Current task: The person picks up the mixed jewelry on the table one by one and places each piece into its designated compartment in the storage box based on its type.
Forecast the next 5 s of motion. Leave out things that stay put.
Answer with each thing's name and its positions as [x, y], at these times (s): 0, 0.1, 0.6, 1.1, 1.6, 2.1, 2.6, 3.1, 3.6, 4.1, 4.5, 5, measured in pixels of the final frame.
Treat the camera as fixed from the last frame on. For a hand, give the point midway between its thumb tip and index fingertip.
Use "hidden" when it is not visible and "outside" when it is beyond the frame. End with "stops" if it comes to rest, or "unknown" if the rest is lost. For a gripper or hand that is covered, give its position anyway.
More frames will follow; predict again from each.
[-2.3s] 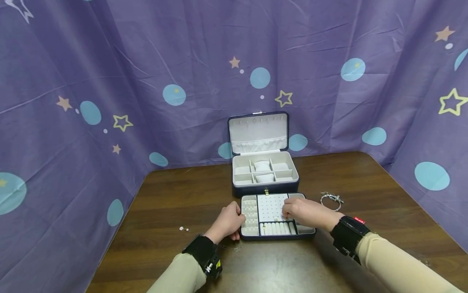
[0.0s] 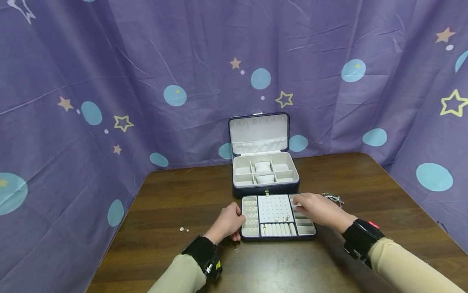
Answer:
left hand: [236, 218] [236, 218] [236, 218] [236, 218] [236, 218] [236, 218] [236, 218] [236, 218] [230, 215] [213, 215] [202, 218] [186, 222]
right hand: [290, 208] [291, 208] [297, 208] [299, 208] [298, 210] [299, 209] [302, 213] stops

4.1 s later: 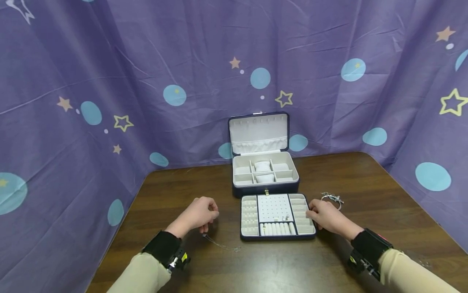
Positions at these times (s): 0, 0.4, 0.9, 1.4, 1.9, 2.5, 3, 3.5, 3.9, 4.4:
small white drop earring: [184, 229] [184, 229] [184, 229] hidden hidden hidden hidden hidden [195, 223] [203, 217]
left hand: [213, 215] [202, 218] [186, 222] [181, 228] [182, 229] [183, 229] [183, 229] [181, 228] [188, 220] [196, 214]

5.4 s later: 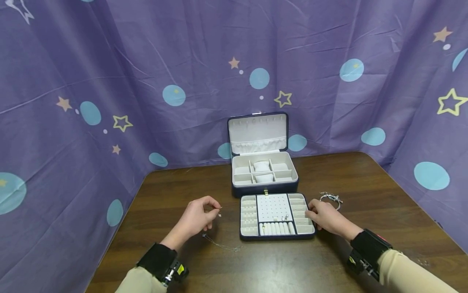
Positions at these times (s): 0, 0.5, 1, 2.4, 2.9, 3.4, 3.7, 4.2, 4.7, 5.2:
small white drop earring: [219, 214] [232, 213] [240, 213] [260, 215] [265, 217] [271, 218] [274, 218] [276, 218] [279, 219] [280, 219]
left hand: [214, 211] [226, 209] [233, 210] [254, 214] [258, 216] [264, 216] [267, 216] [271, 216] stops

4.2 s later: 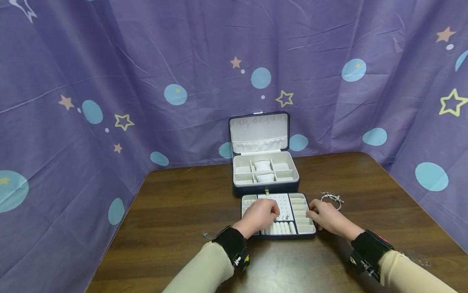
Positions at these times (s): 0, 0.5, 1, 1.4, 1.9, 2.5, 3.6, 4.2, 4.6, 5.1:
left hand: [272, 215] [274, 215] [275, 215] [275, 216] [274, 216] [273, 215] [277, 215] [267, 206] [252, 200] [241, 204]

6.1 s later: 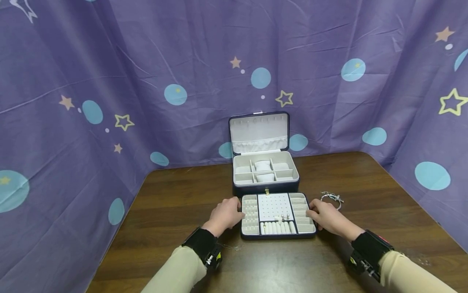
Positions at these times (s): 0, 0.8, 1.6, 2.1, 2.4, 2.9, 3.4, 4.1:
left hand: [237, 213] [232, 193] [229, 184] stops
right hand: [302, 213] [302, 213] [301, 213] [301, 213] [301, 214] [303, 209] [313, 200] [318, 202]

